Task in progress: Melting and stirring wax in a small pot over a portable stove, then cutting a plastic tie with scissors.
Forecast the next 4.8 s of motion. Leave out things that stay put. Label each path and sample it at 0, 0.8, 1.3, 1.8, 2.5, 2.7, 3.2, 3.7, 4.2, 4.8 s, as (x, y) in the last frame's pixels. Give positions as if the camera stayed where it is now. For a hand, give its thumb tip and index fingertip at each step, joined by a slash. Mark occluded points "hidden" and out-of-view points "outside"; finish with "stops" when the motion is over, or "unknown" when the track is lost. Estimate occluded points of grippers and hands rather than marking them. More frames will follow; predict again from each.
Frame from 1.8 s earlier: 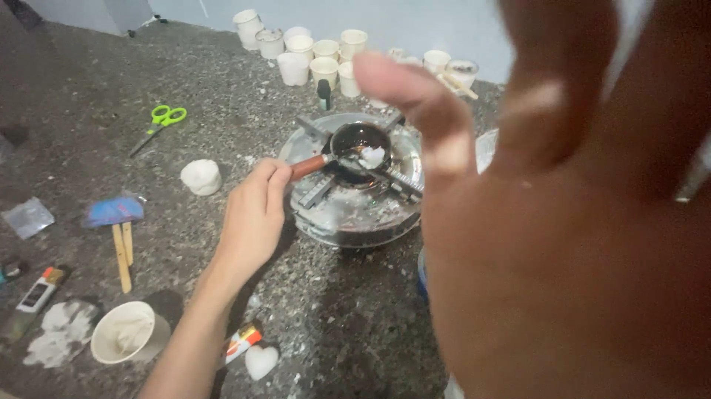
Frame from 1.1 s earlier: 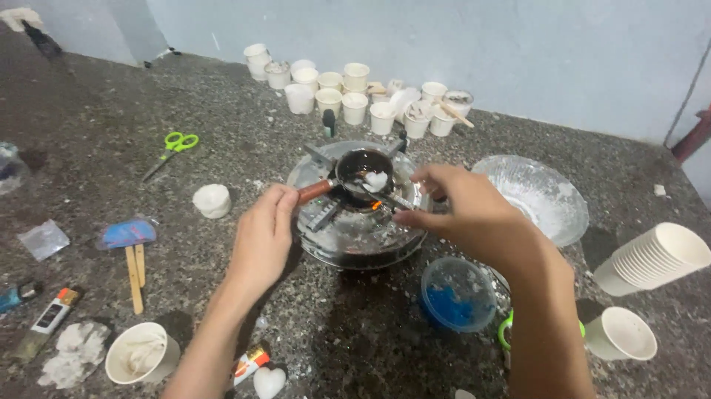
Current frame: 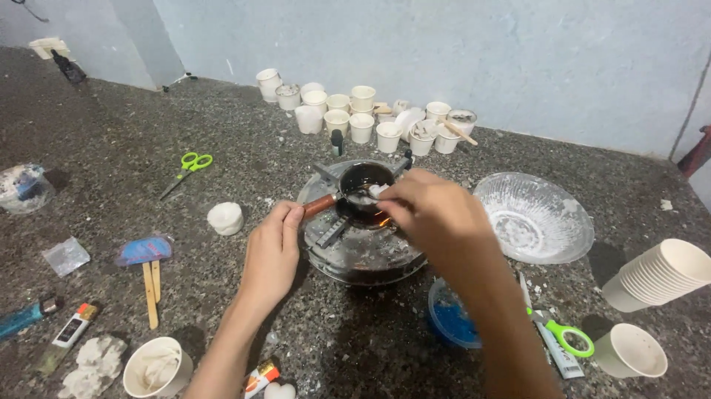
small metal spoon: (372, 202) (401, 192) (407, 194) (406, 184) (396, 195) (388, 196) (390, 184) (385, 180) (393, 176) (388, 180)
left hand: (297, 209)/(305, 221) (296, 209)/(307, 219) (299, 210)/(308, 218) (301, 210)/(308, 213) stops
right hand: (383, 205)/(381, 202) (425, 190)/(441, 199) (438, 186)/(437, 198) (432, 179)/(432, 185) (421, 196)/(427, 212) (419, 200)/(435, 228) (424, 185)/(423, 202) (413, 178)/(419, 195) (417, 177)/(420, 191) (409, 179)/(418, 190)

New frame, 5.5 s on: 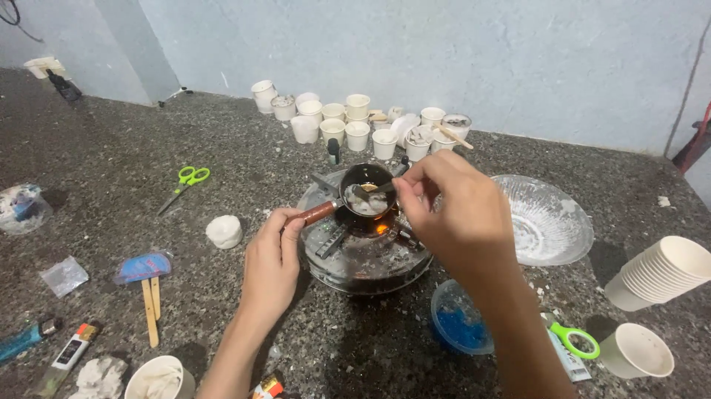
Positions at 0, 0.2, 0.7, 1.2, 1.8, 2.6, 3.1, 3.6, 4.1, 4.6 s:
small black pot with wooden handle: (367, 192) (369, 190) (369, 190) (370, 189) (366, 196) (367, 204) (366, 209) (368, 209) (369, 204) (369, 201)
small metal spoon: (380, 190) (380, 189) (381, 187) (381, 183) (392, 180) (402, 213) (389, 229) (390, 227) (397, 216) (392, 222)
left hand: (295, 219)/(306, 219) (296, 220)/(308, 219) (296, 219)/(307, 220) (296, 220)/(307, 219) (295, 219)/(307, 224) (298, 222)/(305, 228) (303, 223)/(307, 237) (309, 228)/(313, 232) stops
right hand: (399, 187)/(409, 197) (402, 186)/(412, 196) (401, 181)/(408, 192) (406, 176)/(410, 191) (419, 169)/(423, 184) (427, 215)/(429, 232) (420, 230)/(421, 254) (417, 232)/(418, 252) (429, 210)/(423, 231) (421, 219)/(422, 237)

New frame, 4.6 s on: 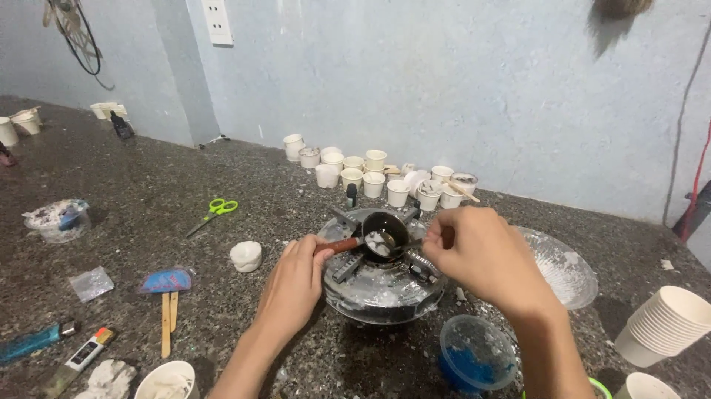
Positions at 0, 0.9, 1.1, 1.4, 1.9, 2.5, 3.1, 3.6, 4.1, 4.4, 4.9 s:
small metal spoon: (407, 246) (401, 229) (398, 233) (411, 237) (415, 240) (418, 234) (415, 227) (414, 233) (419, 238) (416, 228) (411, 226)
left hand: (325, 255)/(327, 256) (322, 255)/(324, 259) (322, 255)/(326, 259) (325, 253)/(328, 255) (318, 260)/(321, 261) (321, 261)/(322, 270) (318, 257)/(323, 258) stops
right hand: (433, 244)/(433, 261) (424, 224)/(429, 235) (413, 230)/(410, 236) (431, 234)/(427, 247) (442, 239)/(437, 250) (440, 231)/(443, 241) (438, 222)/(431, 231) (429, 234)/(424, 237) (445, 233)/(439, 249) (438, 228)/(430, 230) (429, 223)/(423, 226)

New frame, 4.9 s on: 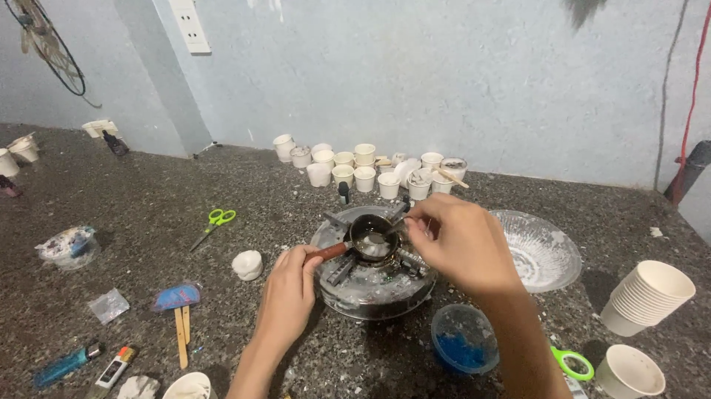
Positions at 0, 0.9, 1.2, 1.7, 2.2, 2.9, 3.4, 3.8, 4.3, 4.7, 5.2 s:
small metal spoon: (393, 228) (395, 226) (391, 236) (389, 237) (382, 235) (381, 240) (391, 228) (397, 233) (393, 239) (391, 232) (391, 230)
right hand: (410, 224)/(405, 226) (412, 222)/(408, 223) (403, 231)/(397, 230) (400, 230)/(394, 229) (394, 230)/(389, 221) (392, 240)/(388, 244) (404, 223)/(400, 217) (411, 227)/(408, 230) (409, 230)/(407, 234) (402, 223)/(399, 218) (404, 223)/(401, 221)

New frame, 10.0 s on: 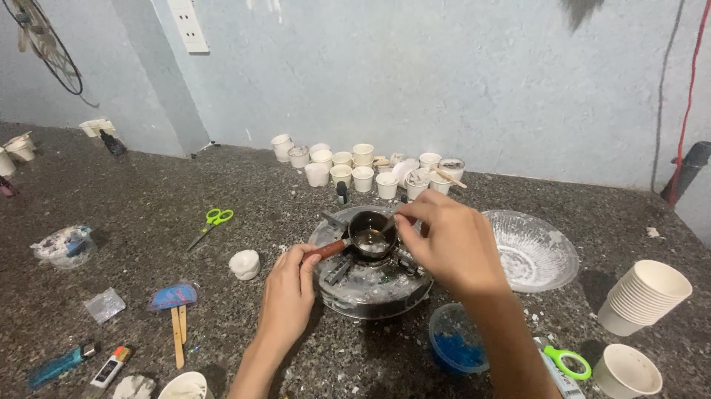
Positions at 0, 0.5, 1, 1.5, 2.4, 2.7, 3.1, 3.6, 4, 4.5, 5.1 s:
small metal spoon: (386, 227) (386, 225) (391, 223) (394, 236) (384, 228) (392, 232) (393, 217) (400, 224) (397, 212) (391, 218) (389, 220)
right hand: (399, 221)/(395, 214) (400, 218)/(398, 211) (405, 215)/(403, 210) (409, 229)/(409, 236) (399, 224)/(391, 214) (410, 225)/(403, 217) (419, 214)/(410, 202) (421, 216)/(416, 213) (417, 211)/(413, 204) (408, 214)/(404, 209) (405, 215)/(402, 213)

